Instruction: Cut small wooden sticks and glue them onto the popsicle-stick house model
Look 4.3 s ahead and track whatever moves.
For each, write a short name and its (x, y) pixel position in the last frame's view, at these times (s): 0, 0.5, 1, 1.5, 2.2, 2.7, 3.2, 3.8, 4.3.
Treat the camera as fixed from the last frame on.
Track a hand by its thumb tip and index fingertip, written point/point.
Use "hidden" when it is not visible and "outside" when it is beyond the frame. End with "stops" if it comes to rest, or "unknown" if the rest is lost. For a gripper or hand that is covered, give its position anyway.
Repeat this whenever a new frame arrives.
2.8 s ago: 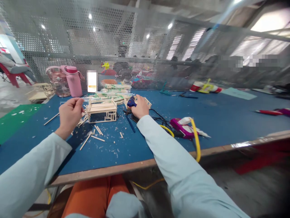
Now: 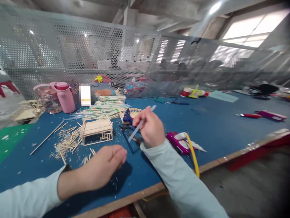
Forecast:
translucent glue stick: (142, 124) (121, 158) (111, 153) (109, 150) (106, 148) (103, 144) (102, 147) (105, 154) (128, 133)
left hand: (126, 152)/(120, 168) (116, 134)/(116, 143) (108, 134)/(108, 142) (107, 138)/(108, 148) (105, 138)/(107, 143) (104, 149)/(107, 153) (104, 151)/(106, 155) (102, 151)/(102, 155) (114, 165)/(106, 174)
right hand: (153, 104)/(146, 117) (114, 143)/(114, 153) (108, 153)/(101, 153) (111, 151)/(103, 155) (108, 155)/(102, 160) (105, 151)/(104, 148) (106, 154)/(102, 152) (102, 152)/(103, 150) (125, 124)/(125, 132)

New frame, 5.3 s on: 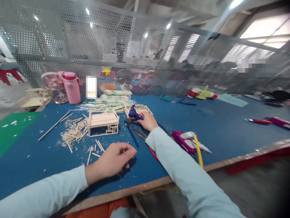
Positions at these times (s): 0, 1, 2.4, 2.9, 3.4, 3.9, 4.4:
blue hot glue gun: (135, 114) (136, 110) (142, 117) (138, 112) stops
translucent glue stick: hidden (156, 121) (162, 135) (191, 130) (183, 127) (178, 133) (175, 130)
left hand: (137, 150)/(137, 155) (143, 123)/(141, 123) (148, 129)/(144, 129) (143, 123)/(141, 125) (144, 124)/(141, 126) stops
right hand: (137, 121)/(139, 117) (159, 125)/(154, 121) (162, 140)/(169, 149) (179, 122)/(173, 122) (170, 121)/(166, 122) (161, 120)/(160, 122) (162, 120)/(160, 124)

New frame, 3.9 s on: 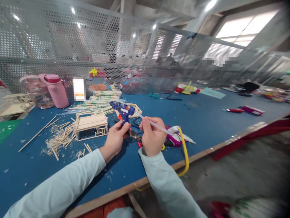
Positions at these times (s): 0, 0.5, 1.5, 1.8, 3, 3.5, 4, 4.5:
blue hot glue gun: (123, 111) (125, 111) (134, 107) (127, 118) (129, 109) stops
translucent glue stick: (162, 128) (160, 126) (167, 112) (158, 120) (133, 122) (130, 124) (127, 127) (127, 127)
short wooden stick: (87, 159) (87, 159) (87, 159) (87, 159) (87, 159) (87, 159) (89, 141) (94, 139)
left hand: (131, 123)/(130, 125) (132, 123)/(131, 126) (74, 111)/(71, 110) (78, 122)/(75, 120) (59, 141)/(55, 140) (54, 128)/(53, 129) (35, 122)/(37, 130) (92, 146)/(94, 144)
right hand: (146, 117)/(145, 119) (147, 117)/(146, 121) (131, 113)/(128, 112) (127, 123)/(125, 123) (129, 114)/(128, 105) (112, 131)/(109, 130) (95, 141)/(96, 144) (96, 142)/(99, 140)

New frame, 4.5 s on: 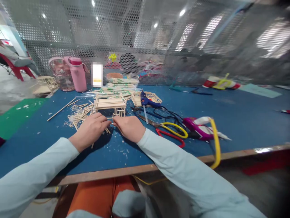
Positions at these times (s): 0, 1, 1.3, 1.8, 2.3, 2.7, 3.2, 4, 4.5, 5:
blue-handled cutting pliers: (139, 113) (139, 113) (139, 113) (139, 113) (139, 113) (139, 113) (139, 113) (154, 100) (143, 114) (173, 110)
short wooden stick: (111, 120) (107, 111) (108, 111) (109, 112) (110, 112) (110, 110) (115, 117) (123, 120) (134, 144) (127, 129)
left hand: (109, 125)/(110, 125) (109, 112)/(110, 112) (109, 112)/(109, 111) (112, 114)/(113, 112) (111, 113)/(111, 114) (112, 112)/(111, 114) (119, 118)/(117, 120) (125, 128)/(124, 130) (136, 153)/(133, 156) (130, 134)/(131, 137)
right hand: (113, 123)/(116, 123) (128, 111)/(126, 108) (127, 114)/(124, 112) (127, 114)/(124, 112) (126, 114)/(123, 112) (163, 122)/(158, 118) (157, 124)/(159, 126) (171, 111)/(164, 117) (157, 135)/(146, 128) (165, 127)/(153, 102)

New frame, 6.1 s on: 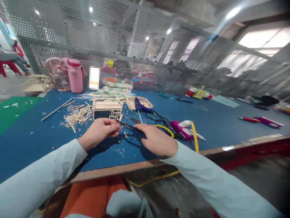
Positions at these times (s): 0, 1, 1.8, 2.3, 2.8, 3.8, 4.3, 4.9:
blue-handled cutting pliers: (130, 128) (137, 125) (138, 133) (141, 128) stops
red and yellow scissors: (159, 130) (159, 130) (159, 130) (172, 134) (156, 134) (127, 140) (148, 142) (154, 141)
short wooden stick: (120, 119) (116, 120) (117, 123) (111, 115) (107, 111) (117, 116) (111, 115) (119, 119)
left hand: (123, 124)/(120, 128) (119, 118)/(115, 133) (120, 120)/(118, 121) (112, 112)/(109, 118) (108, 108)/(107, 111) (116, 118)/(114, 117) (112, 108)/(108, 111) (121, 121)/(121, 122)
right hand: (143, 138)/(131, 130) (140, 138)/(134, 137) (165, 134)/(156, 124) (179, 134)/(168, 128) (141, 137)/(140, 127) (116, 139)/(113, 138) (141, 144)/(142, 134) (140, 140)/(142, 132)

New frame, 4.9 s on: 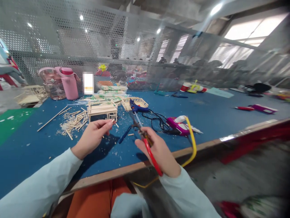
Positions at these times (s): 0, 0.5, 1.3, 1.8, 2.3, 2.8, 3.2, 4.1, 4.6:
red and yellow scissors: (147, 140) (130, 140) (148, 136) (159, 138) (165, 137) (165, 137) (165, 137) (163, 141) (172, 134)
short wooden stick: (113, 122) (113, 126) (116, 126) (101, 121) (104, 121) (104, 120) (104, 120) (104, 121) (112, 119)
left hand: (115, 123)/(116, 124) (116, 128)/(118, 130) (117, 127)/(117, 129) (103, 122)/(101, 124) (104, 120)/(103, 121) (104, 121)/(104, 123) (105, 121)/(104, 124) (104, 119)/(104, 122) (115, 119)/(115, 124)
right hand: (136, 140)/(138, 132) (118, 147)/(122, 131) (139, 136)/(141, 135) (158, 133)/(158, 133) (118, 102)/(116, 105) (116, 108)/(114, 110) (116, 108)/(114, 110) (163, 141)/(159, 133) (171, 137)/(165, 129)

